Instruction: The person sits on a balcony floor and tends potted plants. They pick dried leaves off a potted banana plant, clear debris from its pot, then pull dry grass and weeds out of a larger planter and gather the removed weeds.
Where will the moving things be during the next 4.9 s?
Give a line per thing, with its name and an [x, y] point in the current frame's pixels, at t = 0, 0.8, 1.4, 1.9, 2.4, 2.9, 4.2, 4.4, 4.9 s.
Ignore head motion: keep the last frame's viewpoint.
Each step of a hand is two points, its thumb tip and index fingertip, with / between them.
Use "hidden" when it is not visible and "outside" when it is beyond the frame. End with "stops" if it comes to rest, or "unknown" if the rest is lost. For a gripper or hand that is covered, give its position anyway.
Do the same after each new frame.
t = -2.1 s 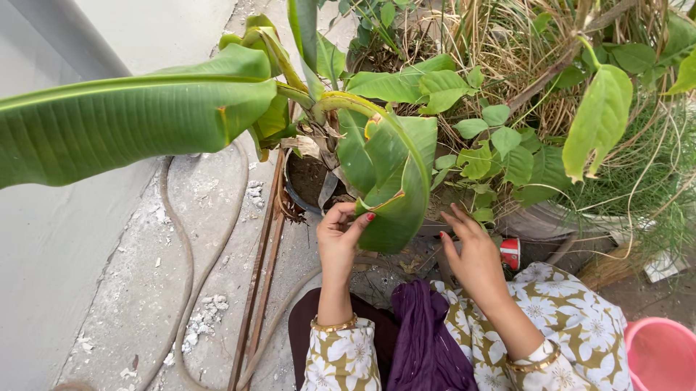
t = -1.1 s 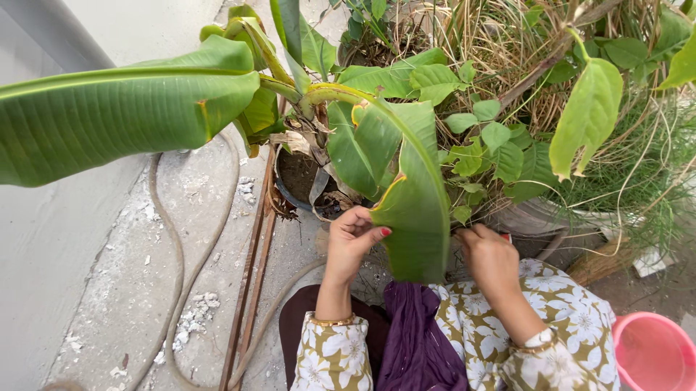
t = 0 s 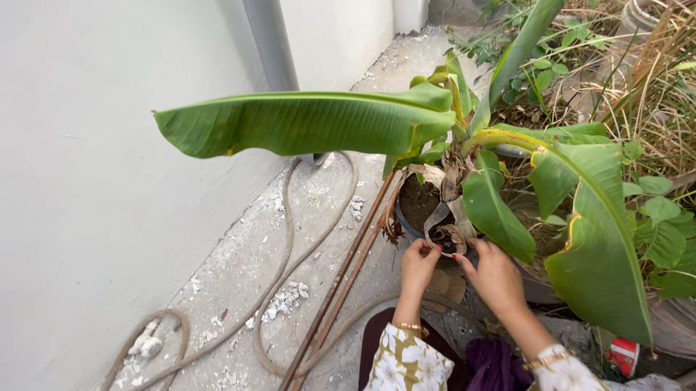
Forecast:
curled dried leaf with gray stalk: [440, 231] [394, 224] [319, 277] stops
long brown dried leaf: [389, 225] [392, 227] [393, 228] [408, 245] [495, 287] [456, 260] [405, 259] [399, 279] [399, 279]
left hand: [442, 243]/[435, 247] [376, 241]/[381, 239] [406, 229]/[389, 218] [389, 223]/[393, 223] [485, 271]/[479, 273] [444, 238]/[460, 238] [361, 246]/[343, 250] [397, 233]/[373, 221] [420, 235]/[418, 223]
right hand: [460, 257]/[473, 244] [455, 235]/[457, 212] [487, 236]/[499, 210] [477, 249]/[472, 235] [457, 217]/[454, 211] [466, 236]/[464, 229] [469, 245]/[474, 223] [464, 233]/[479, 206] [491, 211]/[497, 207]

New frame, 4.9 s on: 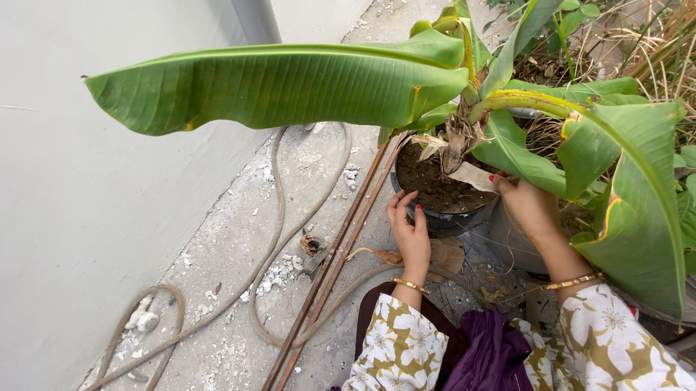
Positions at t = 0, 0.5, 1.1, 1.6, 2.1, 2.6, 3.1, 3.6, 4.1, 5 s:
left hand: [418, 207]/[416, 194] [435, 211]/[438, 200] [444, 198]/[424, 175] [516, 251]/[496, 230] [482, 233]/[485, 232] [477, 230]/[469, 225] [454, 228]/[453, 228] [316, 247]/[316, 244] [306, 255]/[308, 249] [477, 197]/[448, 177]
right hand: [496, 180]/[503, 176] [502, 171]/[483, 169] [523, 163]/[490, 164] [493, 178]/[484, 172] [497, 174]/[488, 168] [487, 196]/[482, 184] [466, 220]/[458, 206] [331, 287]/[320, 280] [329, 298]/[320, 291] [539, 230]/[543, 224]

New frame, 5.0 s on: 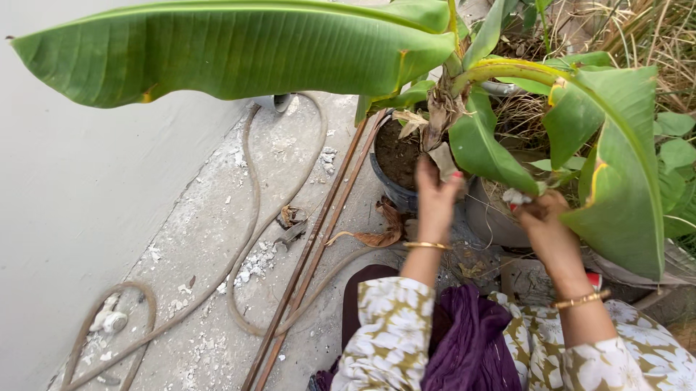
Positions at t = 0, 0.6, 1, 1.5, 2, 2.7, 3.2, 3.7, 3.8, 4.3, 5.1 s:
small white stone: [517, 197] [416, 170] [412, 170] [422, 184] [428, 182] [426, 171] [412, 168] [397, 164] [404, 171] [433, 175] [457, 183]
left hand: [456, 175]/[427, 156] [494, 200]/[495, 186] [498, 210]/[497, 205] [456, 211]/[460, 205] [395, 182]/[377, 181] [400, 184]/[384, 179] [399, 186]/[384, 180] [388, 191]/[383, 184] [390, 190]/[384, 184] [399, 191]/[383, 188] [409, 190]/[384, 184]
right hand: [515, 205]/[518, 199] [420, 173]/[412, 165] [416, 174]/[408, 167] [424, 186]/[418, 176] [440, 184]/[430, 177] [436, 176]/[438, 170] [417, 174]/[418, 168] [403, 167]/[404, 165] [413, 172]/[413, 171] [442, 176]/[441, 171] [460, 183]/[464, 169]

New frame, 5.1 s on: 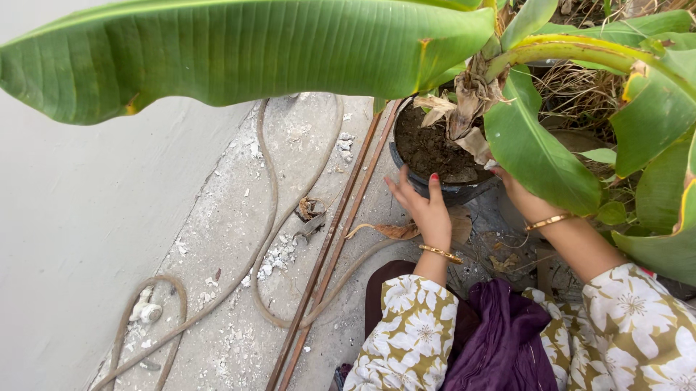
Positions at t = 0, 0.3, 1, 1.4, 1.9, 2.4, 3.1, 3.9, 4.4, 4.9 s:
small white stone: [490, 165] [486, 175] [485, 169] [484, 167] [475, 162] [474, 153] [467, 155] [458, 158] [420, 159] [410, 126]
left hand: [436, 176]/[408, 169] [462, 186]/[454, 177] [462, 192]/[441, 178] [453, 184]/[440, 172] [438, 172]/[431, 172] [441, 174]/[434, 162] [433, 162]/[398, 146] [419, 172]/[392, 159] [420, 175]/[396, 160] [424, 175]/[399, 163]
right hand: [494, 165]/[499, 150] [493, 180]/[489, 163] [491, 167]/[488, 156] [479, 172]/[483, 156] [469, 180]/[463, 170] [463, 170]/[462, 164] [473, 156]/[478, 143] [459, 159]/[451, 146] [429, 158]/[418, 150] [419, 125]/[416, 124]

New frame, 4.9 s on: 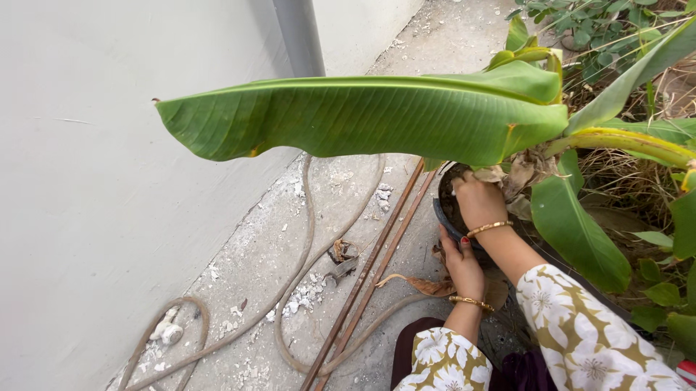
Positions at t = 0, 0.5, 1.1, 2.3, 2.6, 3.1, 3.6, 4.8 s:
small white stone: [454, 189] [450, 189] hidden [464, 201] [459, 206] [463, 214] [476, 225] [549, 215]
right hand: [463, 189]/[460, 188] [460, 187]/[456, 184] [474, 221]/[469, 212] [473, 197]/[470, 196] [470, 202]/[467, 199] [476, 213]/[470, 208] [487, 227]/[481, 219] [561, 195]/[570, 188]

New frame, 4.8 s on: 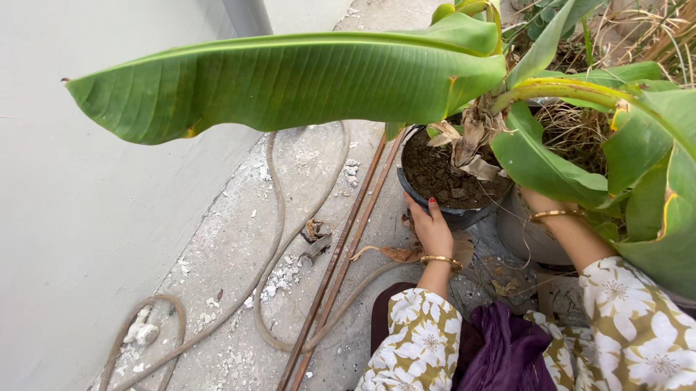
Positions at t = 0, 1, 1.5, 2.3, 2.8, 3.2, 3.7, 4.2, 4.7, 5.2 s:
potted banana plant: [464, 148] [469, 157] [449, 143] [455, 144] [445, 145] [431, 144] stops
small white stone: [503, 173] hidden hidden [538, 209] [525, 205] [495, 197] [469, 189] [473, 185] [474, 186] [459, 204]
left hand: [431, 197]/[401, 189] [426, 199]/[396, 188] [402, 157]/[391, 132] [517, 234]/[522, 199] [363, 196]/[331, 157] [467, 214]/[489, 193] [451, 210]/[455, 192] [449, 215]/[447, 200] [444, 219]/[441, 208] [436, 218]/[430, 207]
right hand: [513, 153]/[521, 145] [518, 136]/[530, 127] [496, 173]/[510, 159] [536, 215]/[543, 202] [523, 216]/[532, 195] [498, 203]/[499, 187] [480, 192]/[472, 180] [480, 193]/[475, 182] [477, 195]/[474, 183] [472, 210]/[461, 199]

